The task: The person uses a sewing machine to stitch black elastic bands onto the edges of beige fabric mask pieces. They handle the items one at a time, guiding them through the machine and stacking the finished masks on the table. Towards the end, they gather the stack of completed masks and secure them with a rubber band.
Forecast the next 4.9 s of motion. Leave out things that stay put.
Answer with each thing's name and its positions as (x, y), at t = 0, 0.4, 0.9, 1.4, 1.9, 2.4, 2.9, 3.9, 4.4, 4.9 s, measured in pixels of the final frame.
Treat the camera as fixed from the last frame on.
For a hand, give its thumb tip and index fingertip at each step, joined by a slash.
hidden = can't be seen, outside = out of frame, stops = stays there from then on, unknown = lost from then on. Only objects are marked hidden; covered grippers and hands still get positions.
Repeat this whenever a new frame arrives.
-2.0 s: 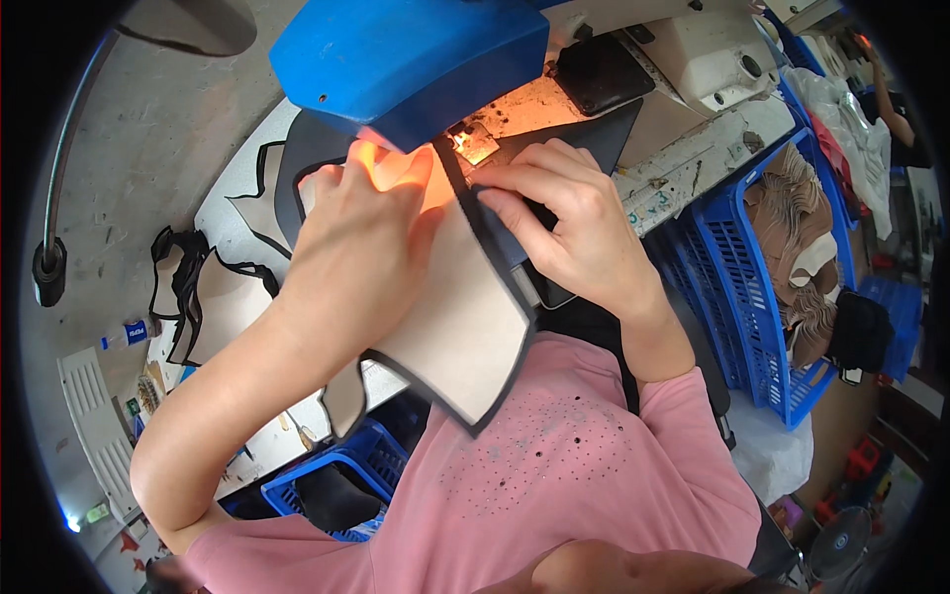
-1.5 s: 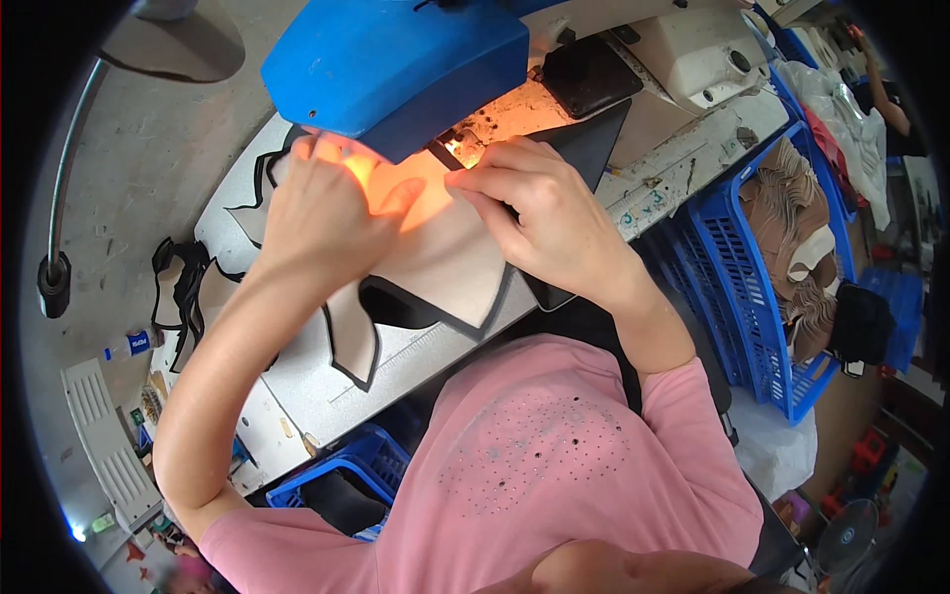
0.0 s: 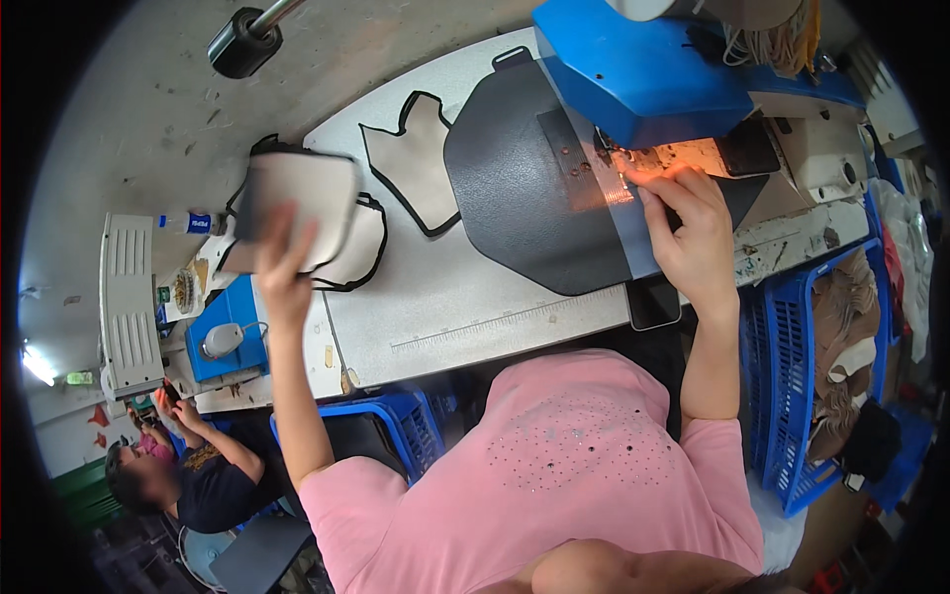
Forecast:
beige fabric piece with black edging: (297, 208) (334, 238) stops
beige fabric piece with black edging: (411, 163) (411, 163) (408, 156) (565, 261) (603, 255) (581, 229) (557, 181) (533, 199) (507, 176) (596, 269)
left hand: (297, 266)/(315, 221) (439, 222)/(436, 209) (433, 171)/(431, 172) (581, 287)/(586, 249) (611, 296)/(607, 231) (602, 248)/(603, 195) (575, 201)/(591, 171) (571, 218)/(599, 178) (553, 168)/(594, 154) (594, 216)/(582, 178)
right hand: (648, 193)/(636, 177) (655, 191)/(642, 167) (651, 191)/(639, 176) (618, 245)/(609, 212) (641, 207)/(637, 179) (639, 182)/(636, 175) (646, 195)/(643, 191) (649, 210)/(643, 194) (648, 197)/(640, 180) (645, 211)/(642, 195)

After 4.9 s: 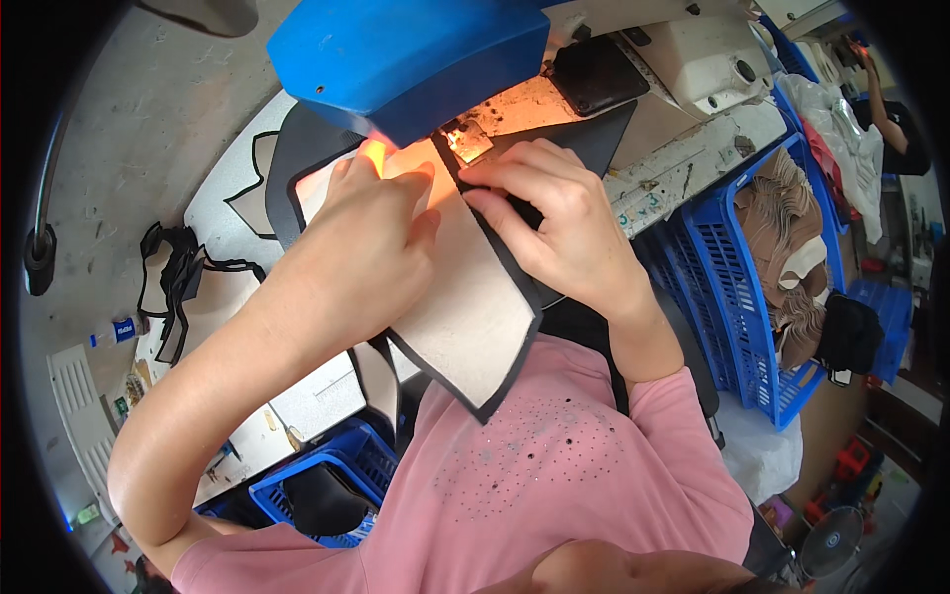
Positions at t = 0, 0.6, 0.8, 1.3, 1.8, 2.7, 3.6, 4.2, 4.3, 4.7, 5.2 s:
beige fabric piece with black edging: (430, 290) (382, 215) (345, 189) (332, 265) (180, 327) (232, 327) stops
beige fabric piece with black edging: (254, 196) (254, 196) (254, 196) (254, 196) (254, 196) (282, 208) (413, 291) (435, 284) (433, 285) (421, 273) (417, 246)
left hand: (426, 222)/(413, 180) (402, 159)/(381, 147) (349, 129)/(346, 120) (407, 340)/(390, 276) (210, 349)/(208, 325) (380, 222)/(370, 203) (481, 285)/(451, 220) (492, 286)/(462, 217) (494, 284)/(461, 211) (487, 257)/(452, 193) (459, 221)/(425, 180)
right hand: (488, 194)/(478, 177) (468, 183)/(452, 166) (463, 181)/(445, 166) (485, 176)/(476, 167) (496, 167)/(479, 157) (501, 163)/(479, 146) (494, 223)/(482, 197) (488, 187)/(476, 154) (488, 187)/(477, 155) (473, 160)/(463, 139) (486, 165)/(476, 150)

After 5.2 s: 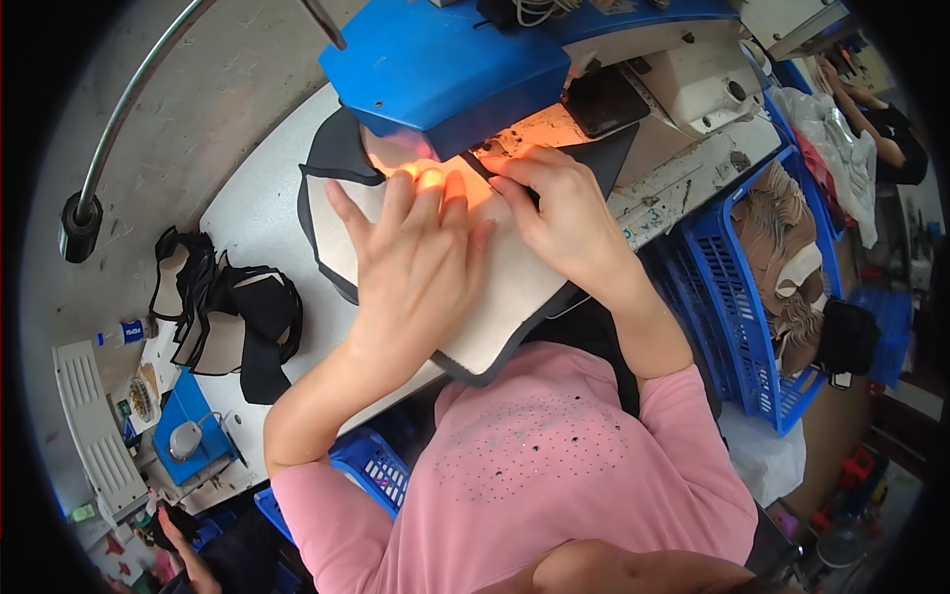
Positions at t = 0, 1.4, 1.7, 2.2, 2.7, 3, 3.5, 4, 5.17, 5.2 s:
beige fabric piece with black edging: (445, 252) (389, 242) (361, 235) (459, 286) (445, 246) (390, 209) (348, 286) (309, 390) (159, 275) (148, 286)
left hand: (479, 233)/(448, 194) (442, 234)/(448, 197) (407, 197)/(432, 169) (434, 218)/(424, 186) (427, 188)/(400, 159) (370, 140)/(375, 116) (429, 317)/(396, 242) (335, 381)/(320, 339) (222, 339)/(236, 338) (220, 333)/(234, 333)
right hand: (504, 182)/(495, 168) (505, 195)/(494, 181) (506, 192)/(492, 177) (514, 201)/(502, 188) (495, 202)/(483, 187) (484, 196)/(467, 179) (496, 193)/(479, 178) (418, 311)/(381, 244) (301, 306)/(267, 305) (291, 312)/(250, 321)

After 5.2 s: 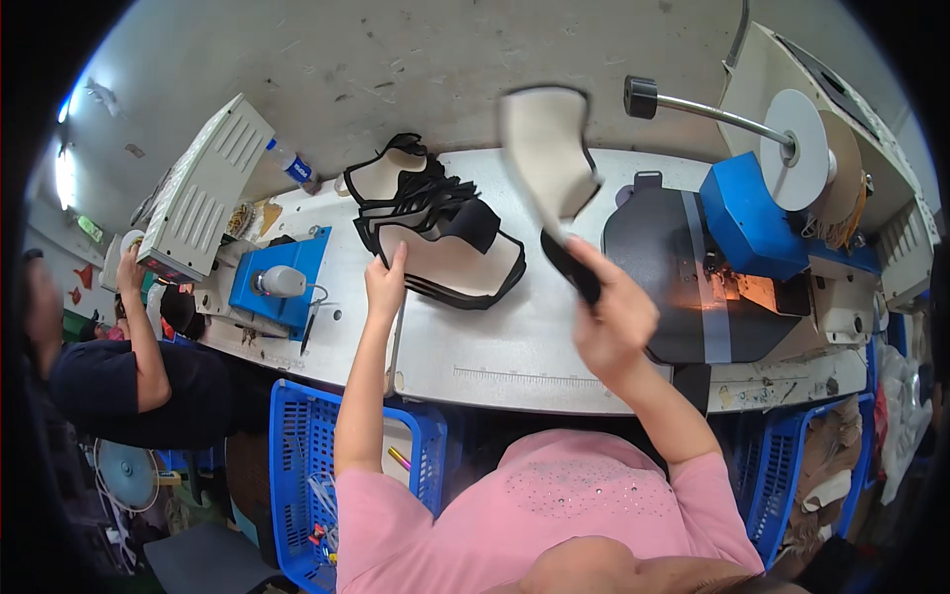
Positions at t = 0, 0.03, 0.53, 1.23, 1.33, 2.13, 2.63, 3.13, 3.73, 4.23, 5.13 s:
beige fabric piece with black edging: (552, 163) (527, 157) (464, 256) (475, 268) (479, 269) (471, 270) (474, 270) (473, 280) (475, 288) (472, 282) (448, 257)
left hand: (401, 248)/(407, 258) (402, 243)/(407, 253) (396, 246)/(406, 246) (429, 267)/(416, 268) (430, 271)/(417, 275) (412, 270)/(404, 273) (422, 277)/(409, 277) (430, 281)/(410, 281) (447, 284)/(408, 278) (430, 269)/(417, 280) (409, 232)/(366, 229)
right hand: (580, 280)/(572, 258) (562, 278)/(543, 256) (517, 289)/(492, 283) (497, 240)/(500, 213) (505, 237)/(497, 211) (488, 229)/(477, 202) (490, 227)/(480, 211) (488, 238)/(471, 224) (477, 225)/(470, 228) (488, 230)/(472, 205) (456, 216)/(474, 205)

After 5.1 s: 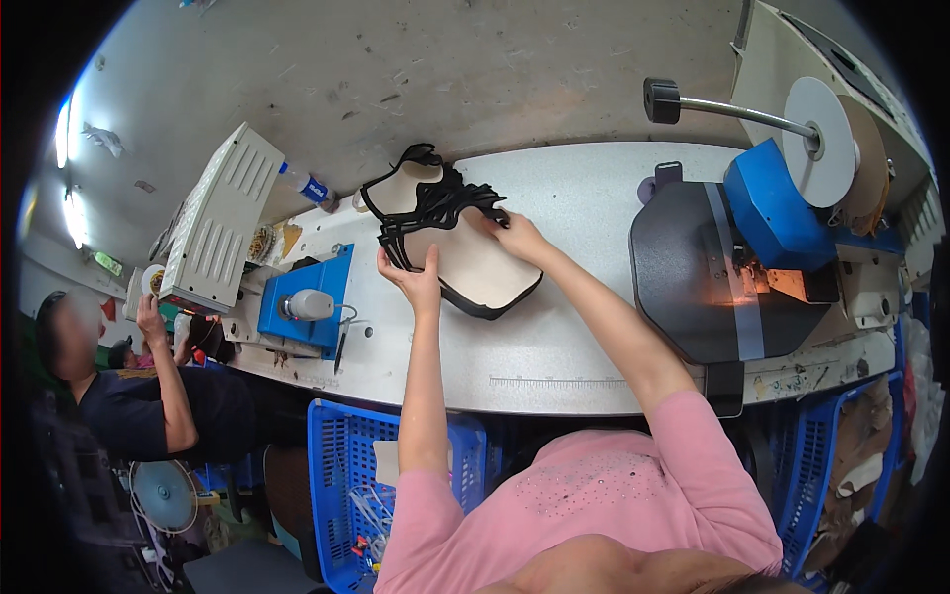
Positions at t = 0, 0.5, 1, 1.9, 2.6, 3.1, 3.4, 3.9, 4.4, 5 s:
large stack of black-edged beige fabric pieces: (457, 249) (448, 255) (454, 248) (496, 296) (499, 307) (512, 329) (522, 332) (508, 329) stops
left hand: (433, 246)/(389, 246) (370, 242)/(393, 230) (374, 218)/(398, 217) (437, 268)/(435, 263) (450, 276)/(467, 293) (479, 288)/(475, 293) (483, 294)/(481, 308) (486, 261)/(500, 297) (385, 203)/(355, 225) (404, 213)/(392, 214)
right hand: (479, 226)/(495, 213) (467, 288)/(493, 225) (469, 277)/(485, 218) (520, 339)/(538, 278) (495, 343)/(515, 273) (519, 365)/(538, 289) (588, 347)/(591, 306) (564, 341)/(580, 308) (568, 349)/(582, 315) (566, 350)/(581, 316)

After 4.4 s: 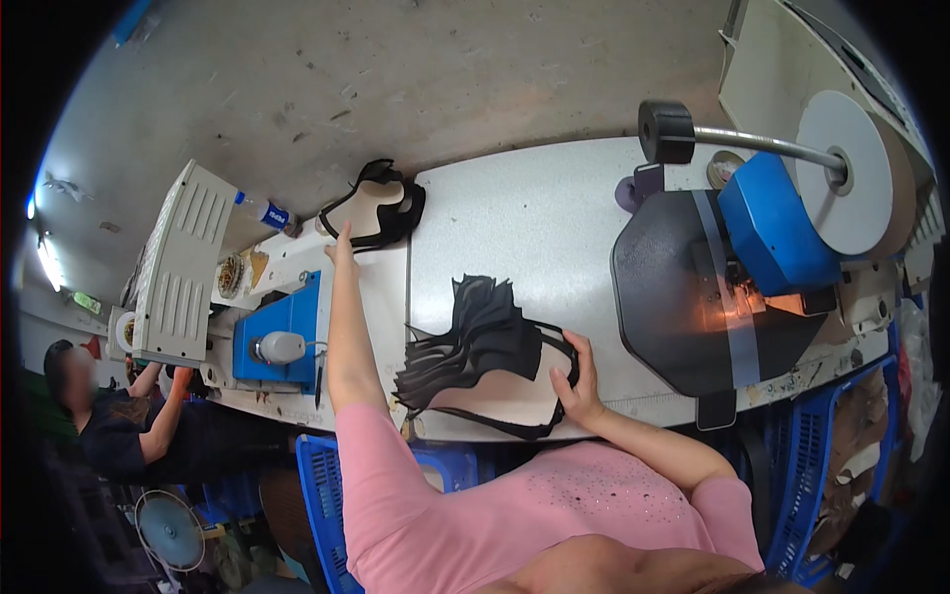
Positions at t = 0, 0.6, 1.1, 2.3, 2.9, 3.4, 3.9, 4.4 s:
large stack of black-edged beige fabric pieces: (487, 364) (484, 363) (482, 355) (460, 330) (475, 339) (473, 332) (472, 328) (474, 312)
small stack of black-edged beige fabric pieces: (374, 209) (383, 209) (364, 202) (546, 425) (480, 401) (476, 387) (466, 378) (463, 338)
left hand: (353, 217)/(326, 242) (374, 226)/(362, 227) (340, 220)/(328, 209) (475, 425)/(482, 393) (433, 381)/(389, 367) (420, 370)/(400, 356) (404, 348)/(434, 332) (418, 312)/(424, 301)
right hand: (554, 369)/(568, 332) (553, 370)/(567, 333) (546, 360)/(561, 322) (571, 354)/(557, 339) (503, 329)/(499, 321) (513, 333)/(502, 311) (506, 345)/(494, 321) (517, 317)/(508, 296)

